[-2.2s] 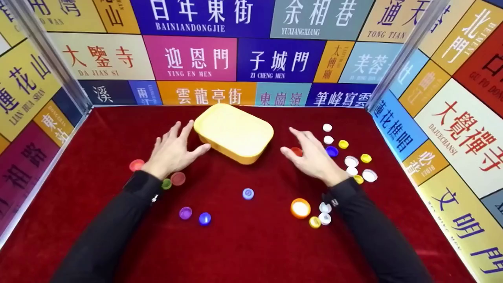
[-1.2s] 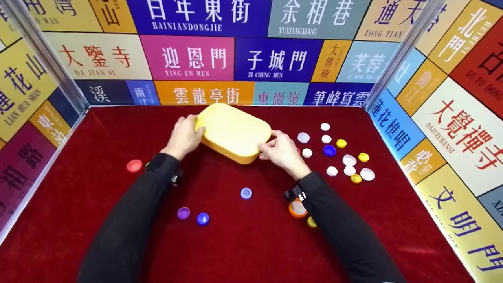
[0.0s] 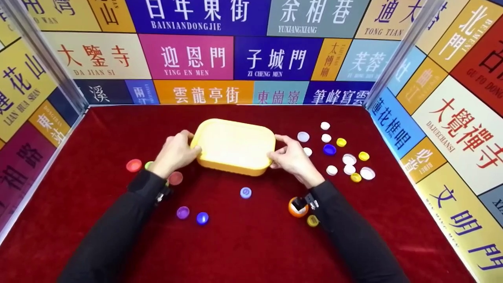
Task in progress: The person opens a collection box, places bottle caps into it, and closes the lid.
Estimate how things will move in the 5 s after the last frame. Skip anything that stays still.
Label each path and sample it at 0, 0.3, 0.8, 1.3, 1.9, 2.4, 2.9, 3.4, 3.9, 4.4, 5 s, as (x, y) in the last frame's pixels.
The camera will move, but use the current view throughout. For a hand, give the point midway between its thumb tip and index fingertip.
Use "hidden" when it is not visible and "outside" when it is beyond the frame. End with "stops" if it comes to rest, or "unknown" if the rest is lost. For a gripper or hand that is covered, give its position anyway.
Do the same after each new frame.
yellow plastic box: (233, 152) (234, 157) (235, 167) (238, 175) stops
yellow plastic lid: (233, 144) (234, 150) (235, 161) (238, 169) (239, 171) (238, 170) (238, 170) (238, 170) (238, 167) (241, 164) (243, 141)
left hand: (201, 139) (201, 147) (198, 158) (202, 166) (204, 163) (203, 164) (204, 164) (203, 162) (200, 158) (201, 163) (203, 165)
right hand: (275, 142) (278, 147) (279, 155) (282, 160) (280, 160) (256, 189) (257, 192) (257, 190) (257, 184) (259, 175) (277, 143)

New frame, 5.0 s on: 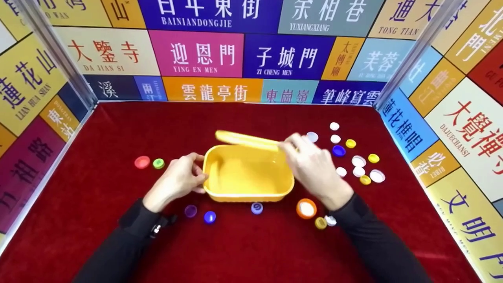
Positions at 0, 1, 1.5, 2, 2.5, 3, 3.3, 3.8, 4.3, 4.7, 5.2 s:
yellow plastic lid: (253, 141) (269, 108) (267, 119) (264, 124) stops
right hand: (287, 144) (291, 114) (287, 122) (286, 131) (288, 129) (291, 126) (292, 126) (299, 130) (309, 138) (307, 145) (302, 147)

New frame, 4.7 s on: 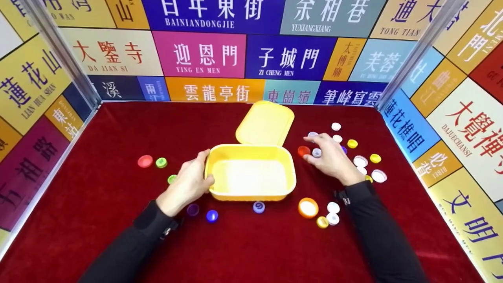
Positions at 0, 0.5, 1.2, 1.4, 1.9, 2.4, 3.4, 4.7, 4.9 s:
red-orange bottle cap: (303, 151) (303, 151) (305, 153) (305, 153) (301, 149) (283, 161) (274, 182) stops
right hand: (309, 144) (303, 147) (304, 151) (306, 151) (300, 146) (283, 159) (276, 169) (316, 153) (316, 156)

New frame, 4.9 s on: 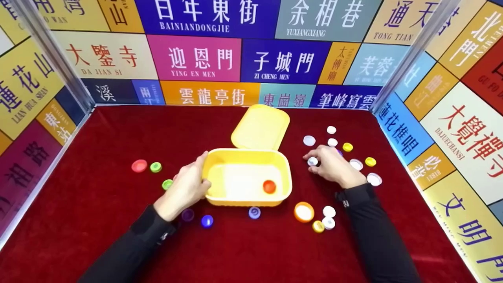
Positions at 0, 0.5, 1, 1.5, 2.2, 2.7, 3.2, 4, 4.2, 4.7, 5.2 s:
small white bottle cap: (313, 161) (308, 161) (294, 155) (278, 164) (271, 174) stops
right hand: (312, 160) (308, 158) (293, 153) (277, 163) (273, 171) (274, 168) (285, 155) (307, 134) (308, 134) (308, 136) (309, 138)

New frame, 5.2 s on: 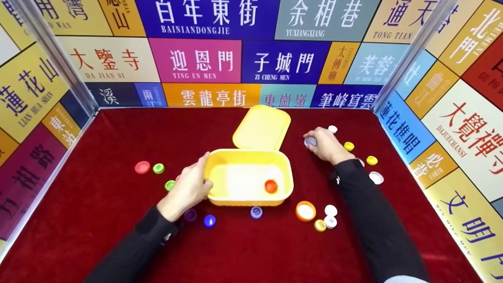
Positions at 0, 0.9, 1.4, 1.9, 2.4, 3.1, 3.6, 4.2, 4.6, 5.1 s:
translucent whitish bottle cap: (310, 141) (306, 140) (291, 138) (267, 154) (259, 170) (259, 180) stops
right hand: (310, 138) (306, 136) (290, 135) (268, 152) (261, 167) (261, 169) (265, 155) (291, 127) (314, 121) (328, 123)

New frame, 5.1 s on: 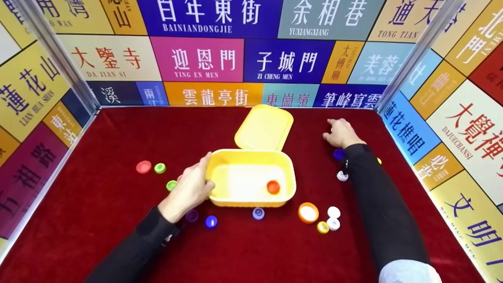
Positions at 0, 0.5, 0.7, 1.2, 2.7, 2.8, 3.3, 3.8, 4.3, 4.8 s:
small white bottle cap: (331, 133) (329, 134) (328, 135) (321, 133) (260, 178) (259, 183) (257, 190) stops
right hand: (331, 124) (331, 131) (331, 131) (324, 128) (261, 175) (259, 180) (259, 185) (266, 176) (286, 155) (319, 141)

